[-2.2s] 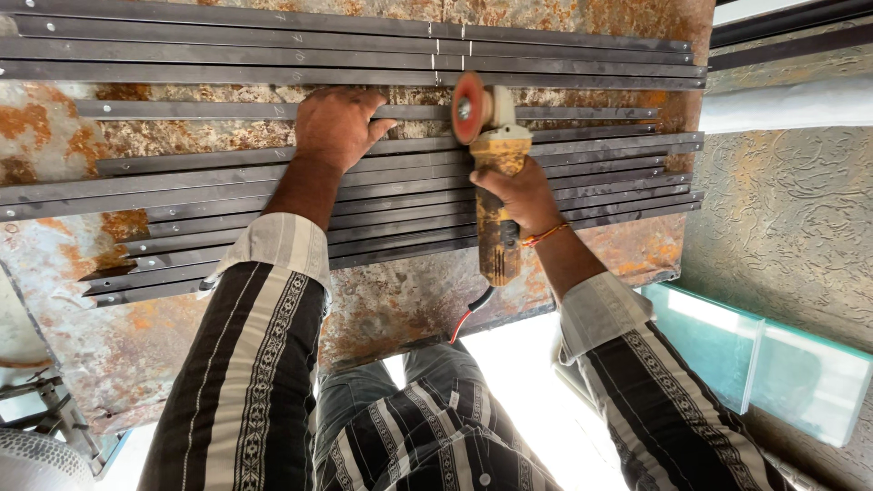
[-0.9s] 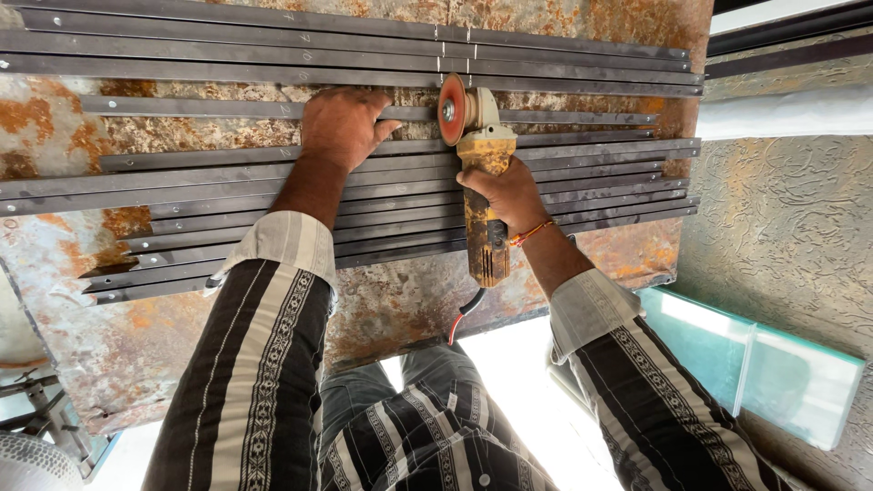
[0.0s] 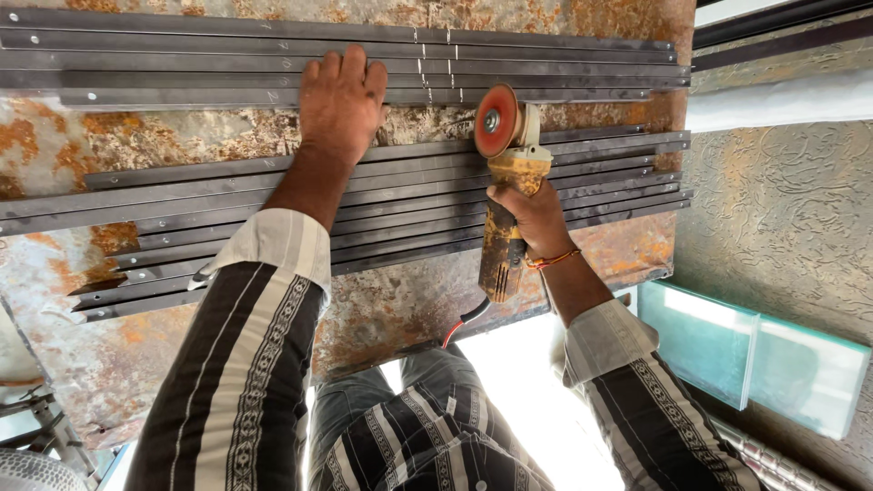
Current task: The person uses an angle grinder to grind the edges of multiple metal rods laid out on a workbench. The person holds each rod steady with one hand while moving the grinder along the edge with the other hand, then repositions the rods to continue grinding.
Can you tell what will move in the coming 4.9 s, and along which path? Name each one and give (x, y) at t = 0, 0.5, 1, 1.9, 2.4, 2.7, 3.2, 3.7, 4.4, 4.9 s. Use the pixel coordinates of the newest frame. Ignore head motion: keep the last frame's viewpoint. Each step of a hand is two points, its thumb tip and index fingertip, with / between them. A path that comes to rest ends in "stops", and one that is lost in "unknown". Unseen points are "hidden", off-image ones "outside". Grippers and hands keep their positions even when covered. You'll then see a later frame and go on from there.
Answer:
yellow angle grinder: (511, 188) (518, 192) (514, 188) (500, 176) (501, 176) (501, 176) (485, 177) (478, 179) (478, 178) (494, 183)
short grey metal rod: (377, 153) (385, 142) (377, 127) (374, 125) (375, 124) (374, 124) (377, 126) (380, 126) (381, 126) (371, 127)
left hand: (381, 113)/(365, 81) (391, 143)/(366, 127) (390, 142)/(363, 119) (382, 144)/(365, 118) (382, 142)/(366, 115) (384, 141)/(366, 114) (387, 142)/(369, 114) (391, 142)/(373, 114) (391, 143)/(373, 115) (379, 129)/(365, 120)
right hand: (495, 191)/(496, 177) (500, 196)/(503, 184) (496, 195)/(498, 185) (480, 179)/(480, 171) (479, 179)/(480, 170) (480, 179)/(481, 170) (466, 182)/(466, 172) (457, 185)/(458, 174) (457, 183)/(459, 175) (480, 185)/(480, 172)

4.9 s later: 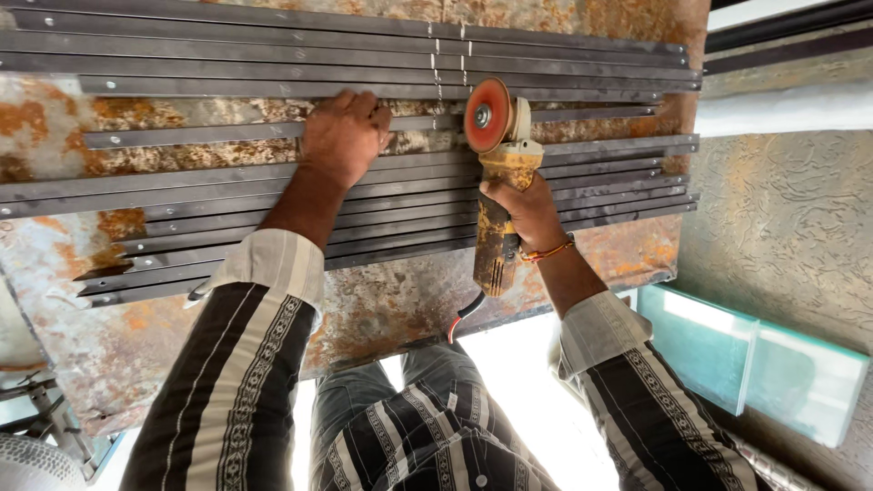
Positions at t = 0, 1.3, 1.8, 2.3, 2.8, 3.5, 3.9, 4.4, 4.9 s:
yellow angle grinder: (503, 184) (512, 197) (510, 201) (508, 200) (507, 200) (495, 201) (485, 202) stops
short grey metal rod: (382, 124) (396, 105) stops
long grey metal rod: (374, 162) (374, 144) stops
left hand: (389, 126)/(376, 116) (405, 159)/(389, 135) stops
right hand: (489, 186)/(490, 173) (491, 201)/(494, 192) (489, 205)/(491, 197) (488, 203)/(490, 197) (488, 203)/(490, 198) (475, 207)/(477, 200) (464, 206)/(465, 196) stops

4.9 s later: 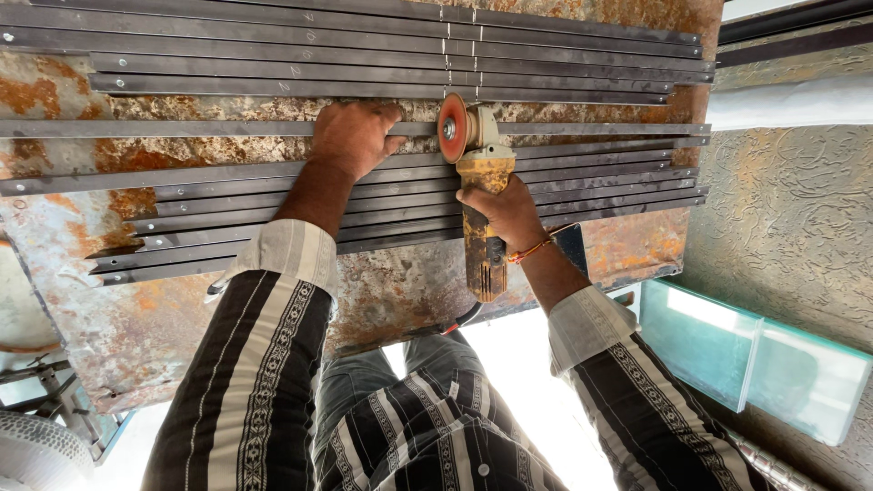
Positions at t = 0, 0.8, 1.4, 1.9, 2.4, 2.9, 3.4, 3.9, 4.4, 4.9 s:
yellow angle grinder: (484, 191) (529, 207) (517, 202) (514, 206) (515, 200) (515, 200) (513, 198) (513, 198) (494, 201) (490, 197)
long grey metal rod: (375, 128) (380, 108) stops
long grey metal rod: (378, 162) (377, 164) (376, 143) stops
left hand: (407, 147)/(389, 120) (429, 169)/(406, 130) (413, 159)/(400, 129) (407, 156)/(393, 133) (408, 156)/(392, 135) (408, 155)/(391, 136) (408, 154)/(392, 132) stops
right hand: (461, 196)/(463, 187) (512, 210)/(515, 197) (499, 208)/(501, 200) (494, 209)/(496, 203) (494, 205)/(496, 199) (493, 203)/(495, 193) (493, 202)/(495, 195) (493, 202)/(495, 195) (475, 206)/(478, 200) (469, 203)/(470, 194)

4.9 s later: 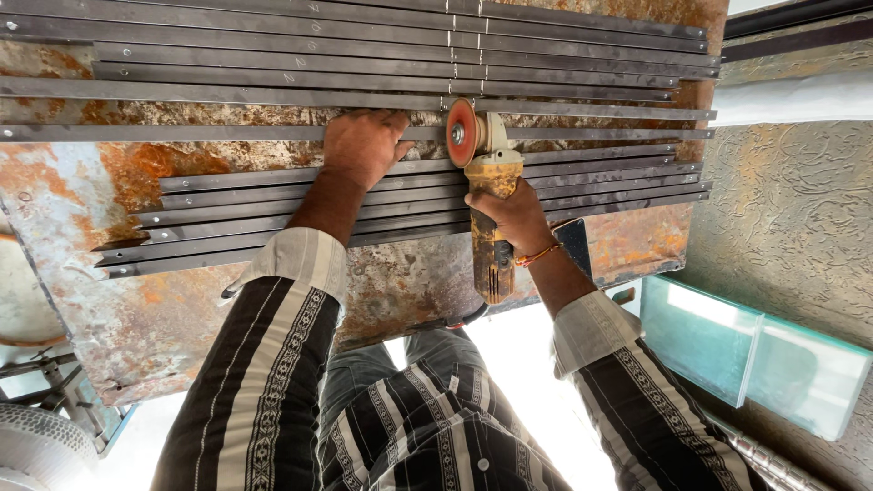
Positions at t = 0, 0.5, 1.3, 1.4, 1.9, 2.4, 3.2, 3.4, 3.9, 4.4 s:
yellow angle grinder: (491, 194) (492, 192) (492, 191) (494, 190) (532, 211) (533, 217) (526, 207) stops
short grey metal rod: (417, 166) (417, 166) (417, 166) (417, 166) (417, 166) (418, 168) (409, 149) stops
left hand: (412, 148)/(397, 124) (413, 150)/(400, 123) (414, 148)/(400, 124) (413, 149)/(401, 124) (396, 129)/(396, 118) (422, 171)/(397, 158) (407, 166)/(394, 140) stops
right hand: (470, 199)/(471, 190) (470, 199)/(471, 190) (471, 198)/(473, 189) (474, 198)/(475, 190) (517, 214)/(518, 201) (518, 220)/(520, 208) (505, 212)/(507, 204) stops

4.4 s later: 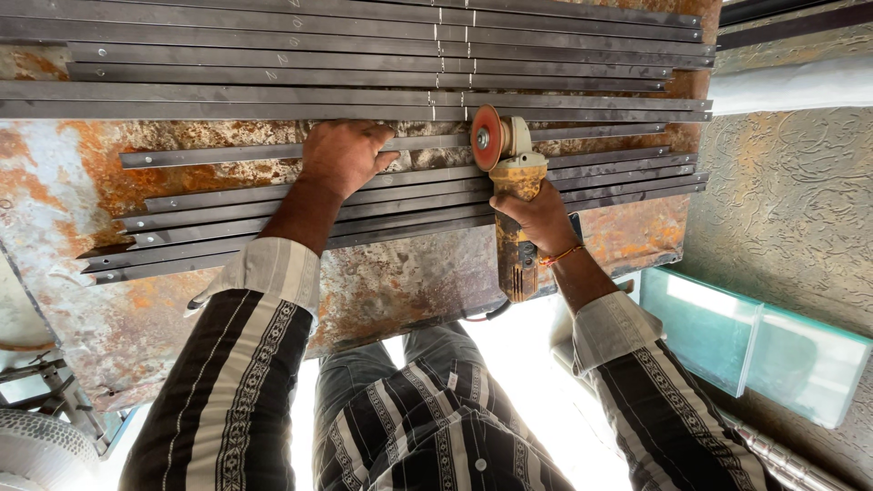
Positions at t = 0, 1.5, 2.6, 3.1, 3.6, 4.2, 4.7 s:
yellow angle grinder: (517, 198) (492, 203) (498, 201) (527, 213) (528, 217) (517, 209) (517, 208)
short grey metal rod: (397, 143) (399, 145) (401, 141) (392, 127) stops
short grey metal rod: (408, 177) (408, 177) (408, 177) (408, 177) (400, 154) stops
right hand: (496, 203)/(498, 194) (471, 208)/(473, 200) (478, 206)/(480, 195) (512, 218)/(514, 208) (510, 221)/(512, 209) (497, 211)/(498, 204) (496, 211)/(499, 202)

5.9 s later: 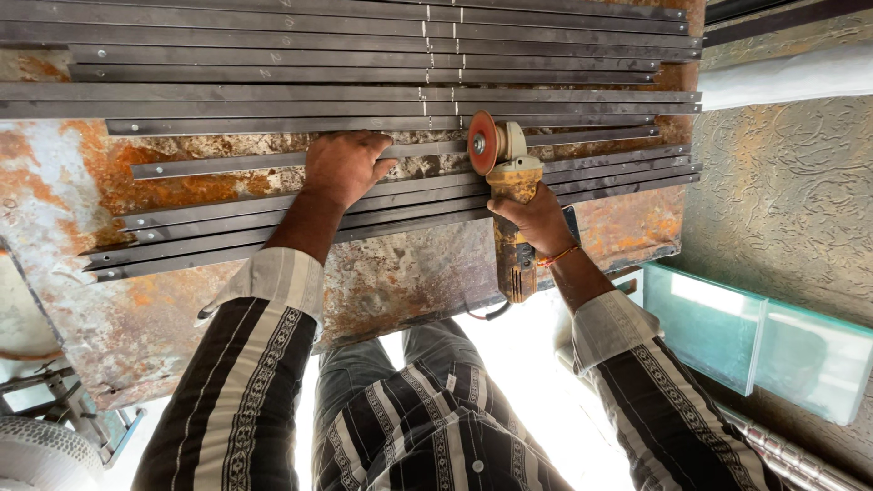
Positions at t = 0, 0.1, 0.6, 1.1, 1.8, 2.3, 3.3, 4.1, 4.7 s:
yellow angle grinder: (513, 202) (509, 203) (490, 207) (490, 208) (489, 205) (509, 213) (514, 226) (518, 223) (518, 219)
left hand: (398, 165)/(384, 143) (397, 165)/(383, 145) (402, 164)/(389, 141) (401, 166)/(388, 144) (402, 165)/(388, 143) (388, 153)/(377, 134) (416, 189)/(397, 165) (408, 188)/(387, 170) (407, 187)/(387, 170)
right hand: (492, 206)/(493, 200) (490, 208)/(491, 201) (467, 212)/(470, 203) (468, 211)/(471, 204) (468, 208)/(470, 200) (494, 216)/(496, 204) (495, 228)/(499, 221) stops

